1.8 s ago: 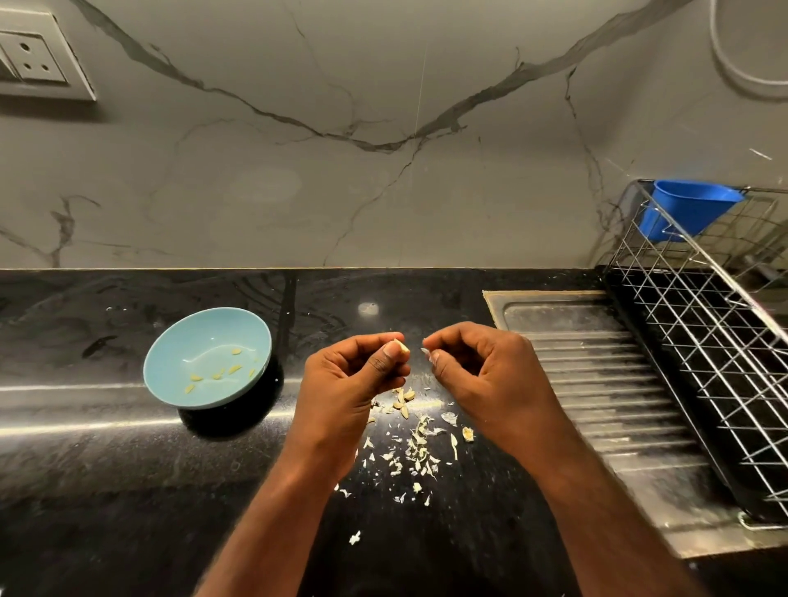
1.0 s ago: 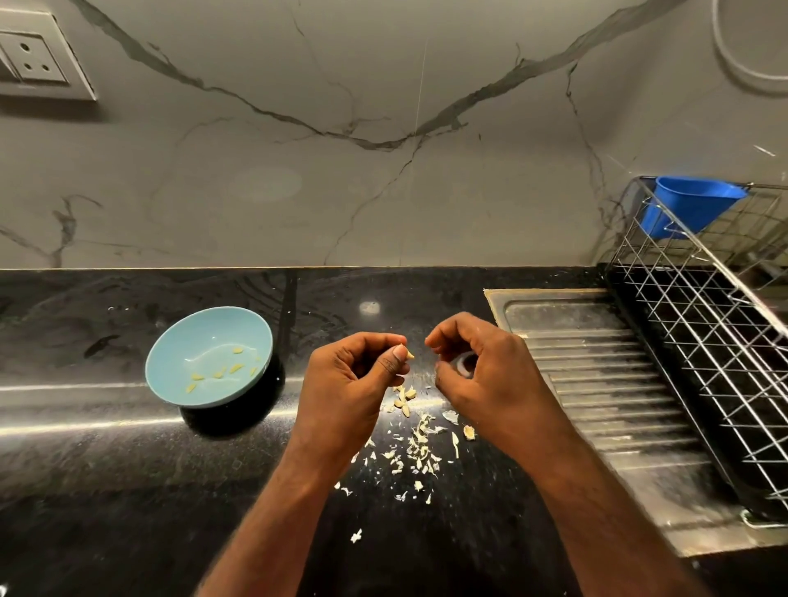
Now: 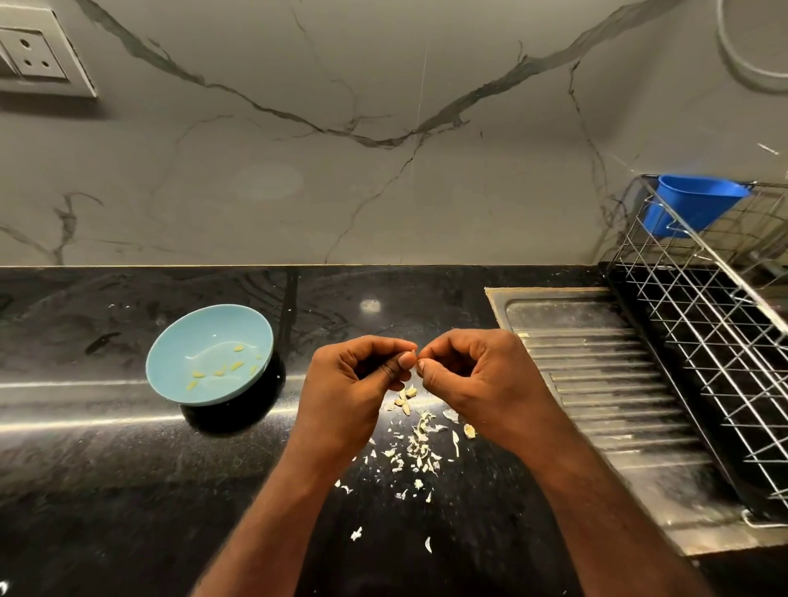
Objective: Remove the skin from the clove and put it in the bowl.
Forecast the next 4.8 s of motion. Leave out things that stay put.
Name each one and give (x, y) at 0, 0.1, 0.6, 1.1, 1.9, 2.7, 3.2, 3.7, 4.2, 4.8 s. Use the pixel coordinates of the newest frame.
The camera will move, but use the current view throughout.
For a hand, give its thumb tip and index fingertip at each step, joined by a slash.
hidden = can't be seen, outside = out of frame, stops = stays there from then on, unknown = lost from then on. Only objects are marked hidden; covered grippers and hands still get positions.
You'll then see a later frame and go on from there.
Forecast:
small garlic clove: (415, 358) (415, 359) (413, 352) (405, 345) (401, 338) (400, 340) (402, 337) (404, 338) (388, 343) (391, 344)
left hand: (415, 361)/(419, 347) (415, 358)/(417, 347) (410, 358)/(419, 344) (413, 354)/(408, 346) (394, 341)/(404, 331) (401, 350)/(401, 336) (400, 347)/(401, 332) (403, 348)/(403, 329) (380, 337)/(395, 327) (385, 344)/(394, 328)
right hand: (415, 363)/(415, 369) (412, 364)/(412, 370) (407, 351)/(411, 360) (407, 353)/(403, 350) (401, 345)/(403, 351) (407, 336)/(397, 340) (402, 336)/(398, 340) (402, 332)/(404, 340) (408, 331)/(409, 344) (410, 347)/(409, 337)

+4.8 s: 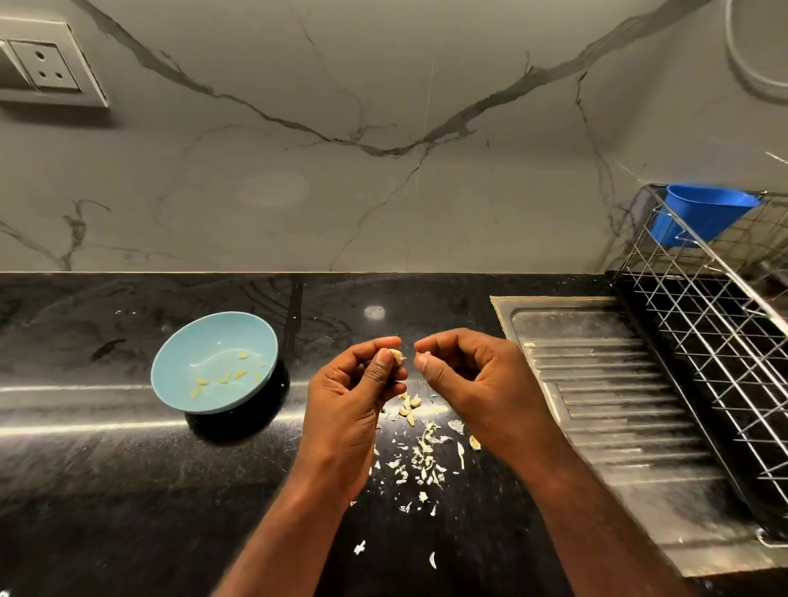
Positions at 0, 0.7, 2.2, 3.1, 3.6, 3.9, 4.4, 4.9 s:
left hand: (390, 357)/(400, 340) (402, 355)/(413, 355) (396, 369)/(399, 376) (408, 362)/(406, 344) (412, 360)/(414, 359) (412, 365)/(411, 359) (407, 364)/(411, 362) (403, 361)/(407, 344)
right hand: (415, 359)/(415, 350) (409, 357)/(410, 351) (404, 376)/(398, 366) (423, 349)/(415, 341) (413, 357)/(411, 353) (410, 360)/(408, 361) (409, 354)/(412, 363) (414, 357)/(415, 363)

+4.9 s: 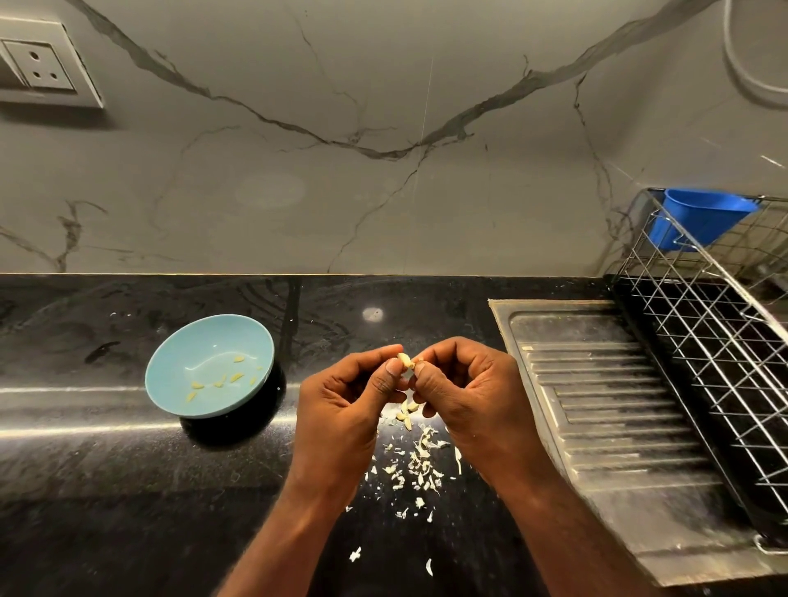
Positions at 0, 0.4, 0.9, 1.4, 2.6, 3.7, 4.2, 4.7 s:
small garlic clove: (405, 361) (406, 364) (390, 363) (379, 376) (242, 345) (240, 359) stops
small garlic clove: hidden hidden hidden hidden hidden hidden (373, 421) (419, 404)
left hand: (399, 367)/(404, 350) (396, 364)/(413, 359) (380, 365)/(400, 365) (370, 368)/(391, 386) (321, 420)/(326, 429) (333, 421)/(341, 406) (343, 420)/(349, 410) (418, 406)/(427, 399)
right hand: (410, 363)/(411, 369) (402, 362)/(407, 370) (446, 353)/(428, 379) (423, 395)/(414, 372) (255, 350)/(237, 345) (413, 418)/(411, 422) (374, 428)/(373, 435) (425, 404)/(424, 402)

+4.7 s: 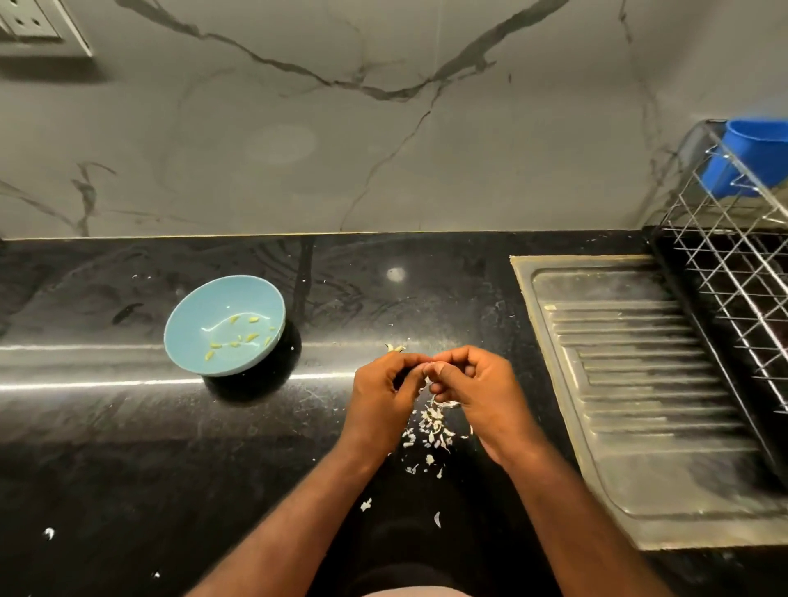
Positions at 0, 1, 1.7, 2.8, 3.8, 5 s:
small garlic clove: (427, 367) (440, 345) (445, 348) (434, 380) (425, 397) (430, 418)
left hand: (426, 368)/(435, 362) (441, 345)/(446, 355) (452, 350)/(452, 359) (431, 382)/(435, 376) (429, 398)/(425, 402) (381, 388)/(393, 415)
right hand: (433, 367)/(432, 364) (448, 346)/(445, 340) (453, 346)/(443, 345) (437, 383)/(438, 373) (433, 392)/(424, 388) (440, 421)/(420, 387)

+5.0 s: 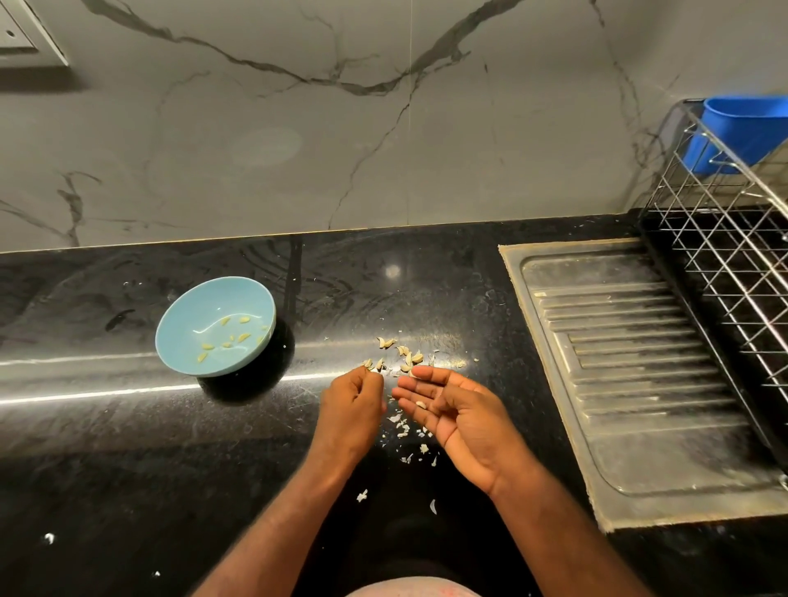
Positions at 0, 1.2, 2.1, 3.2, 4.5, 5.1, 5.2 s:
small garlic clove: (421, 405) (417, 361) (417, 358) (414, 360) (409, 361) (249, 290) hidden
left hand: (372, 378)/(384, 403) (414, 363)/(421, 364) (416, 363)/(419, 363) (413, 362)/(415, 366) (377, 369)/(383, 375) (363, 379)/(358, 396) (375, 386)/(367, 393)
right hand: (431, 408)/(410, 375) (417, 364)/(417, 362) (422, 364)/(417, 361) (421, 358)/(419, 352) (414, 358)/(404, 357) (253, 292)/(241, 283) (307, 303)/(291, 288)

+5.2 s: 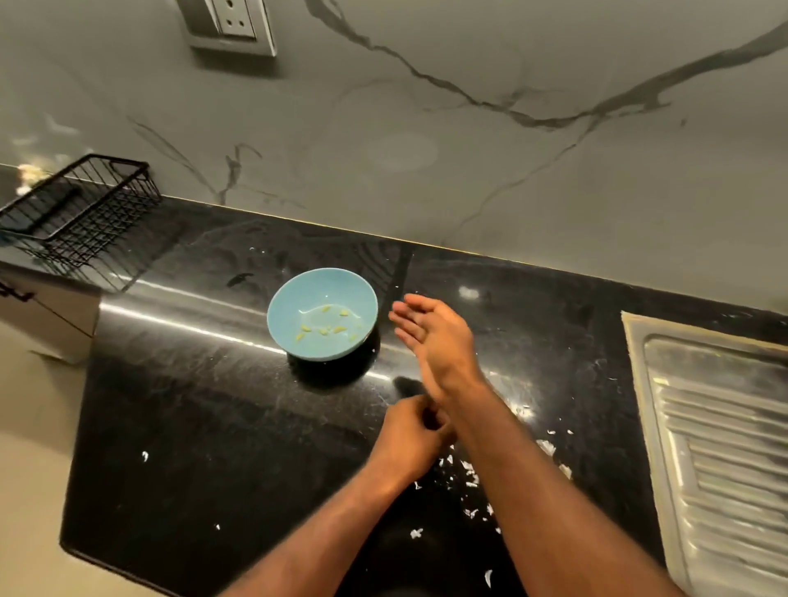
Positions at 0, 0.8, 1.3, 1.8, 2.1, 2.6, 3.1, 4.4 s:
garlic clove with papery skin: hidden hidden (455, 387) (468, 392) (486, 417) (511, 429) (518, 425) (561, 426)
left hand: (458, 426)/(448, 429) (467, 458)/(469, 445) (443, 428)/(459, 422) (448, 406)/(449, 399) (479, 415)/(483, 417) (511, 442)/(510, 418) (510, 445)/(517, 416) (561, 431)/(564, 427)
right hand: (415, 321)/(404, 302) (497, 414)/(496, 410) (459, 386)/(448, 375) (474, 388)/(466, 388) (482, 420)/(489, 407) (515, 430)/(520, 415) (529, 433)/(535, 420) (564, 432)/(556, 421)

